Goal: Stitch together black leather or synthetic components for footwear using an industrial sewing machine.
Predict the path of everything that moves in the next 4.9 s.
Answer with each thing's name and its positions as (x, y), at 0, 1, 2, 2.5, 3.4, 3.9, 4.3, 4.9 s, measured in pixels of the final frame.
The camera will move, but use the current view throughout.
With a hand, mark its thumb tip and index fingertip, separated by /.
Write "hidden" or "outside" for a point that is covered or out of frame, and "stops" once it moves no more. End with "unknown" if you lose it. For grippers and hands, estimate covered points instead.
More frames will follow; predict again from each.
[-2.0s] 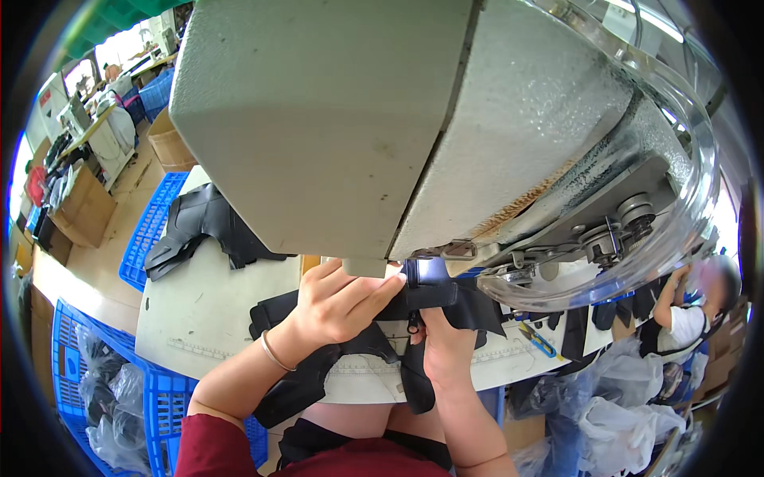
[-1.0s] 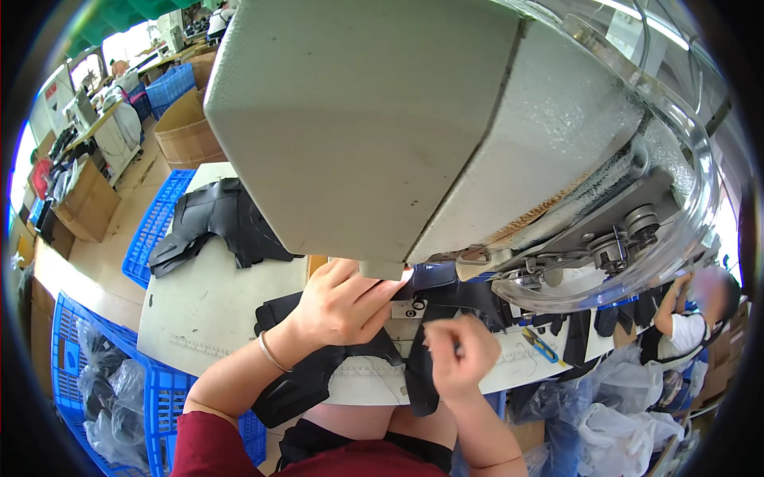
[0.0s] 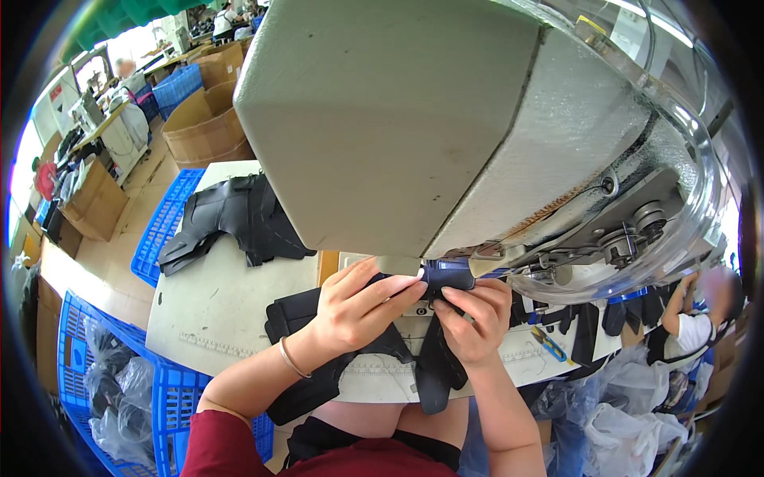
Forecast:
black leather boot upper with zipper: (439, 275) (441, 272) (440, 267) (431, 267) (425, 263) (311, 249) (357, 291) (355, 304)
blue thread snips: (549, 343) (549, 343) (549, 343) (549, 343) (549, 343) (549, 343) (552, 341) (529, 374)
left hand: (397, 301)/(417, 283) (404, 284)/(420, 276) (401, 274)/(415, 269) (400, 275)/(408, 268) (391, 264)/(395, 266) (300, 207)/(306, 199) (376, 372)/(375, 344) (346, 374)/(342, 361)
right hand: (437, 299)/(441, 305) (441, 299)/(443, 301) (448, 286)/(446, 282) (456, 278)/(450, 270) (444, 272)/(451, 270) (489, 326)/(494, 318) (560, 350)/(568, 339) (533, 374)/(536, 357)

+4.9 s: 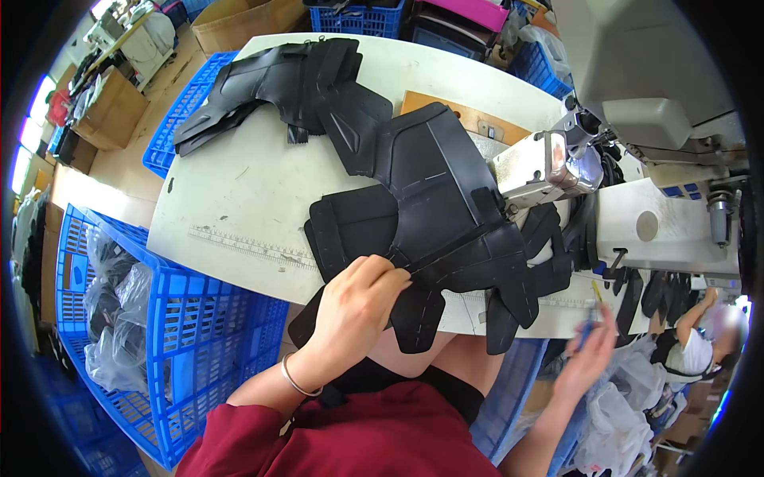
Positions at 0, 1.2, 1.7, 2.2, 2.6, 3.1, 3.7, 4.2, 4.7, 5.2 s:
black leather boot upper with zipper: (437, 200) (435, 200) (433, 201) (403, 207) (400, 209) (401, 205) (398, 201) (410, 208) (400, 210) (399, 208)
blue thread snips: (586, 328) (433, 299) (447, 324) (455, 299) (452, 307) (458, 286) (456, 288) (454, 291) stops
left hand: (409, 290)/(407, 273) (387, 273)/(388, 272) (412, 330)/(397, 265) (350, 260)/(367, 247) (364, 254)/(371, 240) (374, 257)/(381, 241) (372, 256)/(380, 240) (387, 259)/(395, 241) (388, 261)/(392, 245) (386, 265)/(394, 247)
right hand: (590, 330)/(596, 312) (435, 313)/(449, 296) (423, 315)/(421, 289) (420, 294)/(435, 274) (416, 298)/(428, 300) (458, 300)/(472, 268) (451, 303)/(465, 268) (435, 311)/(446, 274) (448, 301)/(457, 279) (449, 309)/(459, 288)

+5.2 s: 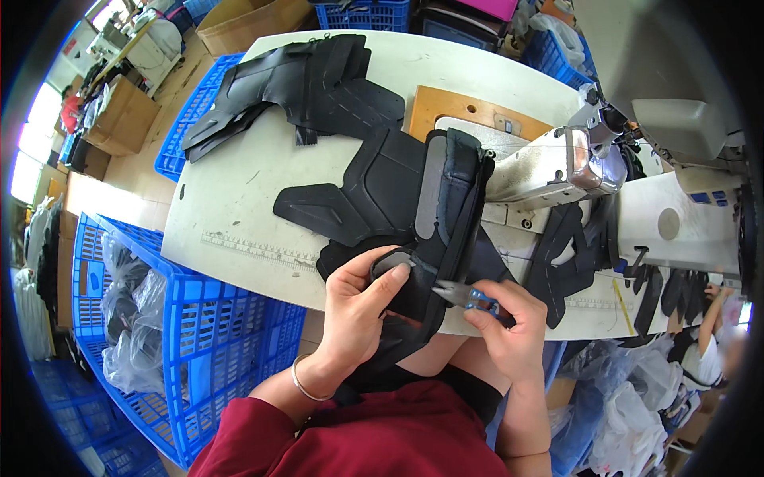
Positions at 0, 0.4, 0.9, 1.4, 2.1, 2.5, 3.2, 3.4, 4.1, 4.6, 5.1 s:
black leather boot upper with zipper: (414, 210) (431, 214) (425, 218) (373, 210) (294, 188) (306, 215) (269, 80) (292, 92) (299, 86) stops
blue thread snips: (470, 298) (504, 307) (506, 282) (493, 317) (507, 307) (403, 256) (499, 288) (527, 302) (578, 245) (598, 303) (616, 301)
left hand: (402, 269)/(409, 251) (446, 379)/(461, 343) (452, 371)/(449, 366) (329, 246)/(319, 239) (244, 209)/(236, 167) (263, 236)/(258, 196) (263, 92)/(259, 108) (280, 103)/(268, 121) (541, 213)/(531, 212) (282, 354)/(275, 347) (427, 374)/(439, 363)
right hand: (467, 313)/(477, 291) (479, 340)/(481, 271) (501, 321)/(476, 277) (483, 352)/(473, 294) (508, 324)/(514, 289) (415, 275)/(393, 257) (501, 312)/(500, 290) (517, 310)/(527, 294) (575, 254)/(610, 235) (599, 312)/(612, 298) (476, 387)/(477, 375)

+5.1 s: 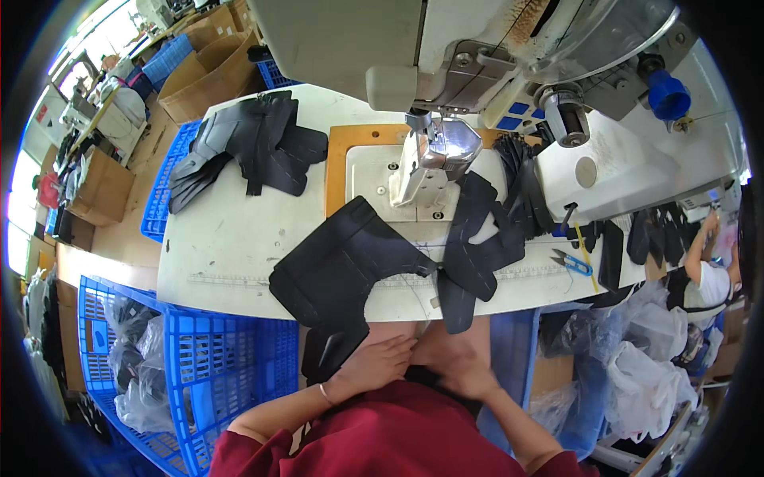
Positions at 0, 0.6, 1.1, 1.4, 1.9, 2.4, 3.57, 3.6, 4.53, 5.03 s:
black leather boot upper panel: (337, 268) (334, 265) (339, 239) (339, 236) (338, 233) (342, 252) (386, 233) (386, 233) (372, 235) (374, 236)
black zipper strip: hidden hidden hidden hidden (525, 169) (522, 223) (467, 244) (467, 244) (445, 250) (441, 251)
left hand: (402, 373)/(411, 361) (303, 339)/(324, 341) (306, 267)/(285, 228) (347, 237)/(324, 194) (336, 236)/(316, 191) (352, 224)/(335, 209) (425, 169)/(416, 140) (425, 170)/(416, 139) (417, 162)/(418, 140) (419, 161)/(420, 133)
right hand: (453, 377)/(451, 366) (447, 347)/(443, 357) (543, 275)/(550, 253) (505, 168)/(516, 159) (528, 148)/(527, 134) (545, 170)/(522, 172) (456, 181)/(466, 213) (456, 181)/(467, 212) (453, 172)/(467, 212) (448, 172)/(467, 209)

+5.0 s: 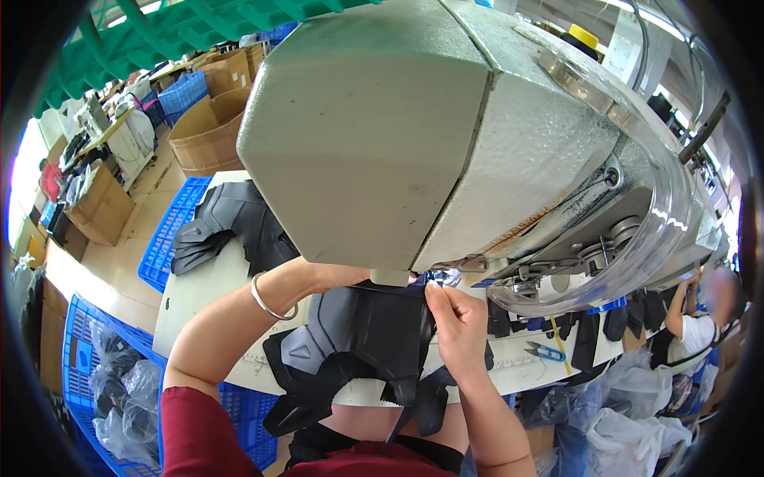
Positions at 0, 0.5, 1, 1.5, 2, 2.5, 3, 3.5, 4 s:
black leather boot upper panel: (364, 332) (360, 332) (360, 330) (361, 328) (366, 326) (363, 326) (365, 324) (373, 320) (400, 325)
black zipper strip: (421, 354) (419, 353) (417, 356) (419, 347) (427, 338) (424, 343) (429, 341) (434, 337) (437, 312)
left hand: (408, 280)/(411, 249) (403, 275)/(411, 248) (410, 267)/(413, 243) (405, 274)/(409, 246) (411, 288)/(416, 260) (413, 283)/(410, 253) (412, 273)/(410, 251) (401, 247)/(403, 237) (385, 320)/(401, 279)
right hand: (433, 287)/(447, 318) (432, 288)/(446, 319) (433, 285)/(444, 316) (435, 287)/(453, 301) (442, 271)/(447, 265) (435, 303)/(448, 273) (437, 299)/(444, 271) (438, 290)/(442, 271) (434, 309)/(476, 276)

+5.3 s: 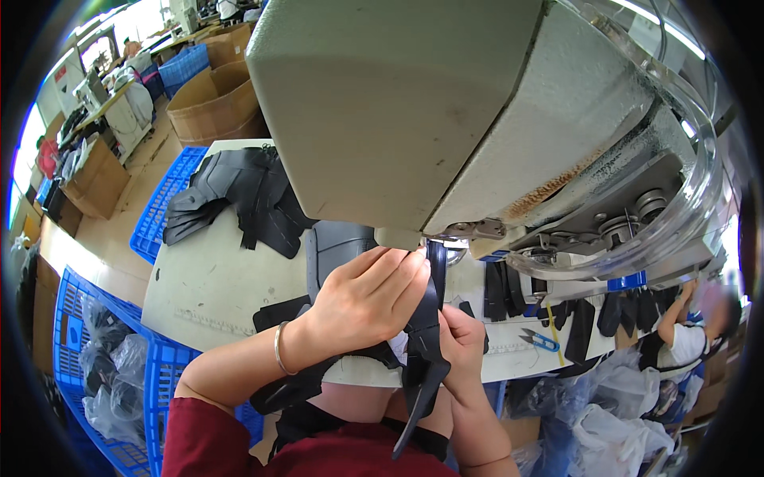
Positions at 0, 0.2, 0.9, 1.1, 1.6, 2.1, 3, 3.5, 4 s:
black leather boot upper panel: (358, 256) (354, 257) (386, 261) (385, 259) (377, 256) (372, 253) (366, 247) (404, 302) (413, 277)
left hand: (405, 287)/(421, 264) (406, 283)/(419, 262) (402, 303)/(414, 294) (400, 303)/(413, 294) (402, 306)/(413, 293) (405, 301)/(411, 291) (399, 292)/(414, 280) (397, 279)/(414, 264) (389, 282)/(411, 264)
right hand: (431, 310)/(421, 330) (434, 305)/(419, 317) (428, 319)/(412, 330) (428, 318)/(412, 330) (426, 320)/(416, 338) (425, 322)/(421, 343) (428, 309)/(426, 337) (433, 291)/(431, 316) (430, 288)/(426, 305)

